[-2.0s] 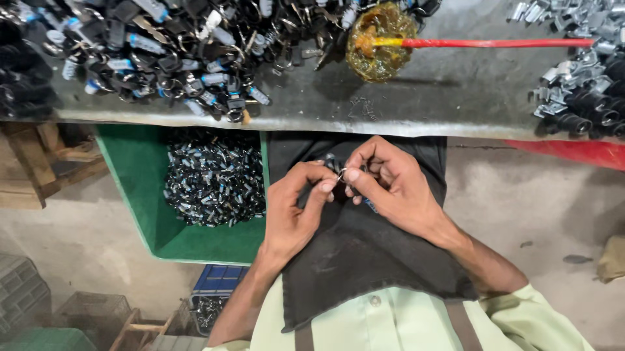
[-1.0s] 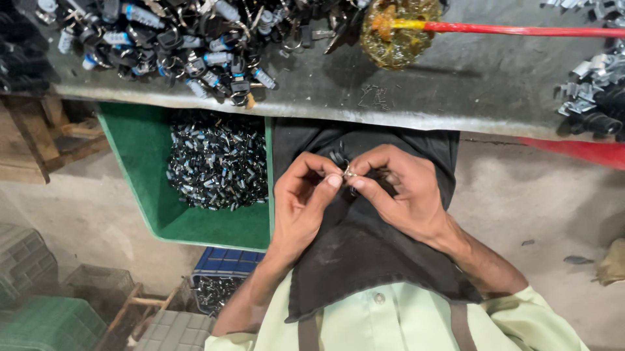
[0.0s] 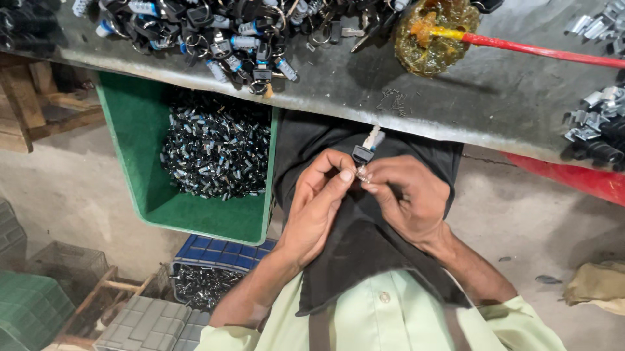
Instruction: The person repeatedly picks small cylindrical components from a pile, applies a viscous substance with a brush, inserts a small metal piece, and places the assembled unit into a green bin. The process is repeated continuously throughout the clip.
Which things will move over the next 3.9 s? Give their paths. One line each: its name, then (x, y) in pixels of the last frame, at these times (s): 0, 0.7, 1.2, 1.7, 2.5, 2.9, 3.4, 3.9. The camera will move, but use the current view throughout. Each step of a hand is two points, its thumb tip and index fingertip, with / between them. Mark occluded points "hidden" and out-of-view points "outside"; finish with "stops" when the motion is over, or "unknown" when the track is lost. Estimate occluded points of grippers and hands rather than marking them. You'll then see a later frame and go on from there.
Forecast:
grey lock cylinder with keys: (370, 144) (370, 174) (370, 198) (374, 190) (378, 157) (282, 159) (286, 145) (284, 132)
grey lock cylinder with keys: hidden hidden hidden (393, 177) (377, 51) stops
left hand: (346, 176)/(349, 178) (363, 174)/(369, 162) (363, 164)/(362, 162) (376, 156)/(373, 151) (368, 185)/(397, 165) (274, 169)/(297, 163) (276, 132)/(302, 139) (284, 136)/(295, 130)
right hand: (365, 181)/(375, 174) (383, 180)/(389, 172) (378, 177)/(388, 170) (389, 161)/(396, 154) (391, 140)/(381, 135) (325, 116)/(327, 70) (316, 120)/(317, 62) (322, 119)/(316, 74)

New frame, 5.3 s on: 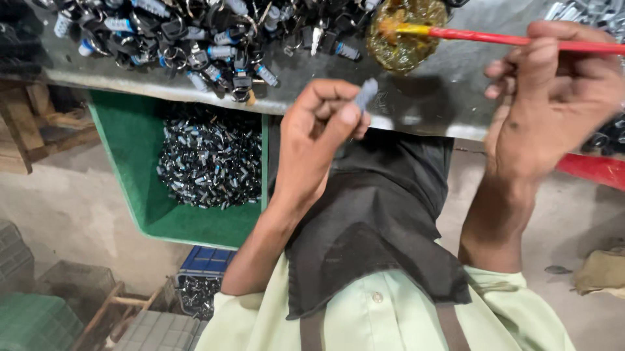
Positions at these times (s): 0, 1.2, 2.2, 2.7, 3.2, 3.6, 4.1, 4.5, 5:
red-handled brush: (508, 40) (510, 43) (510, 43) (510, 43) (510, 43) (510, 43) (517, 67) (518, 65) (481, 78)
grey lock cylinder with keys: (346, 51) hidden (320, 131) (338, 97) (348, 129) (355, 147) (364, 61) (351, 85) hidden
left hand: (349, 112)/(352, 98) (332, 73)/(336, 53) (347, 136)/(345, 135) (344, 100)/(337, 93) (341, 136)/(350, 126) (343, 142)/(358, 132) (343, 73)/(359, 65) (328, 99)/(350, 87) (273, 95)/(259, 74)
right hand: (541, 47)/(539, 40) (367, 129)/(368, 103) (358, 143)/(364, 132) (366, 125)/(374, 119) (357, 141)/(365, 132) (384, 151)/(409, 108) (553, 77)/(546, 75) (492, 77)/(479, 82) (335, 126)/(330, 91)

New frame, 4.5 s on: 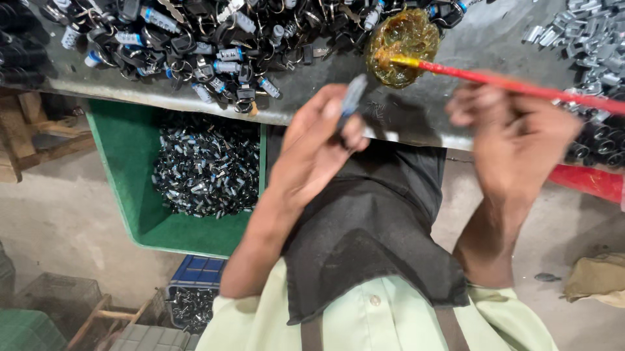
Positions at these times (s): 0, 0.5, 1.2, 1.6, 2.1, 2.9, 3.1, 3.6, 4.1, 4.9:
red-handled brush: (503, 83) (471, 94) (471, 94) (471, 94) (471, 94) (508, 85) (479, 67) stops
grey lock cylinder with keys: (229, 54) (229, 54) (315, 142) (339, 153) (350, 177) (364, 90) (286, 176) hidden hidden hidden
grey lock cylinder with keys: (269, 88) (269, 88) (269, 88) (269, 88) (269, 88) (269, 88) (269, 88) (269, 88) (242, 108) (336, 147)
left hand: (330, 111)/(351, 100) (278, 107)/(265, 87) (303, 132)/(322, 127) (335, 160)/(344, 144) (345, 179)/(360, 169) (343, 104)/(359, 97) (276, 173)/(307, 152) (257, 111)/(263, 94) (243, 112)/(262, 109) (348, 152)/(343, 159)
right hand: (480, 93)/(468, 97) (334, 137)/(330, 103) (360, 155)/(372, 149) (352, 168)/(360, 159) (363, 181)/(387, 149) (519, 87)/(503, 83) (417, 125)/(414, 116) (339, 134)/(341, 99) (353, 153)/(357, 143) (356, 169)/(359, 161)

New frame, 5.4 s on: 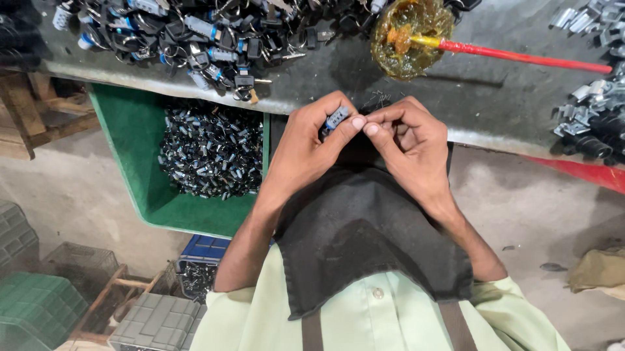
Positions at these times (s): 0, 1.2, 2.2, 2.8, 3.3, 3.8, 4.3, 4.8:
red-handled brush: (502, 54) (502, 54) (538, 85) (498, 39) stops
grey lock cylinder with keys: (336, 119) (353, 153) (376, 78) hidden hidden hidden hidden hidden
grey lock cylinder with keys: hidden hidden hidden hidden hidden (138, 76) (335, 144) (346, 143)
left hand: (358, 121)/(347, 126) (341, 156)/(359, 146) (352, 90)/(371, 86) (201, 165)/(199, 165) (212, 82)/(201, 65) (170, 82)/(153, 62) (325, 151)/(335, 129) (333, 148)/(346, 135)
right hand: (369, 127)/(368, 120) (362, 160)/(383, 143) (560, 84)/(542, 86) (383, 119)/(383, 89) (349, 127)/(357, 89) (382, 125)/(386, 129) (350, 160)/(359, 152) (359, 154)/(368, 146)

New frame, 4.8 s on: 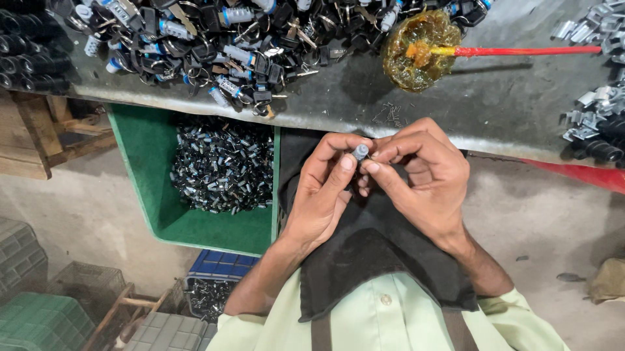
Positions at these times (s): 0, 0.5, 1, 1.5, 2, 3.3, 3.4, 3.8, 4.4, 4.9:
red-handled brush: (505, 52) (505, 52) (539, 65) (541, 79) (529, 74) (529, 74) (529, 74) (529, 74) (537, 83) (497, 64)
grey lock cylinder with keys: (360, 153) (367, 166) (376, 124) (381, 95) hidden hidden hidden hidden hidden hidden
grey lock cylinder with keys: hidden hidden hidden hidden hidden (369, 154) (370, 154) (375, 164) (373, 84) (332, 141)
left hand: (348, 158)/(360, 146) (354, 166)/(373, 157) (364, 138)/(364, 121) (359, 108)/(374, 97) (196, 180)/(184, 176) (366, 165)/(375, 144) (367, 166)/(373, 145) (366, 173)/(382, 156) (356, 94)/(369, 88) (309, 156)/(341, 134)
right hand: (373, 164)/(382, 156) (378, 171)/(403, 140) (557, 84)/(559, 75) (564, 82)/(543, 77) (414, 144)/(413, 110) (383, 163)/(394, 154) (380, 164)/(390, 157) (382, 174)/(401, 156) (558, 90)/(551, 84) (457, 115)/(448, 105)

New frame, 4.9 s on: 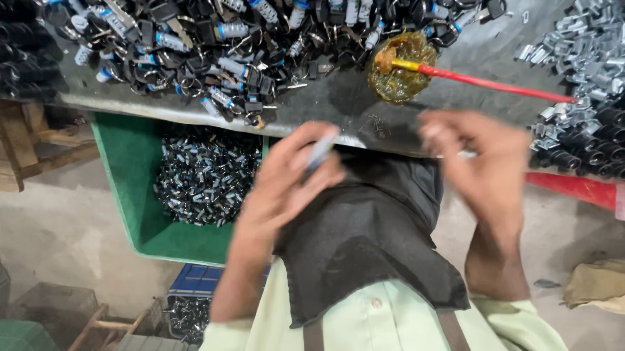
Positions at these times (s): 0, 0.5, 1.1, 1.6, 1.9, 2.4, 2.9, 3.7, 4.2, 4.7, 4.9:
red-handled brush: (476, 81) (476, 81) (476, 81) (476, 81) (476, 81) (476, 81) (476, 81) (510, 101) (474, 79) stops
grey lock cylinder with keys: hidden hidden hidden hidden (288, 77) (366, 163) (376, 167) (366, 98) (277, 193) hidden hidden
left hand: (299, 165)/(329, 143) (218, 181)/(216, 178) (304, 145)/(303, 134) (301, 55)/(286, 46) (291, 81)/(276, 73) (359, 171)/(366, 155) (368, 168)/(382, 158) (348, 110)/(362, 102) (268, 191)/(293, 164) (271, 116)/(260, 102) (302, 45)/(282, 27)
right hand: (436, 127)/(427, 117) (356, 156)/(356, 131) (364, 153)/(359, 147) (391, 159)/(392, 164) (391, 163)/(393, 169) (380, 175)/(388, 168) (381, 173)/(397, 160) (549, 104)/(539, 106) (401, 157)/(399, 137) (356, 151)/(353, 141) (359, 153)/(364, 147)

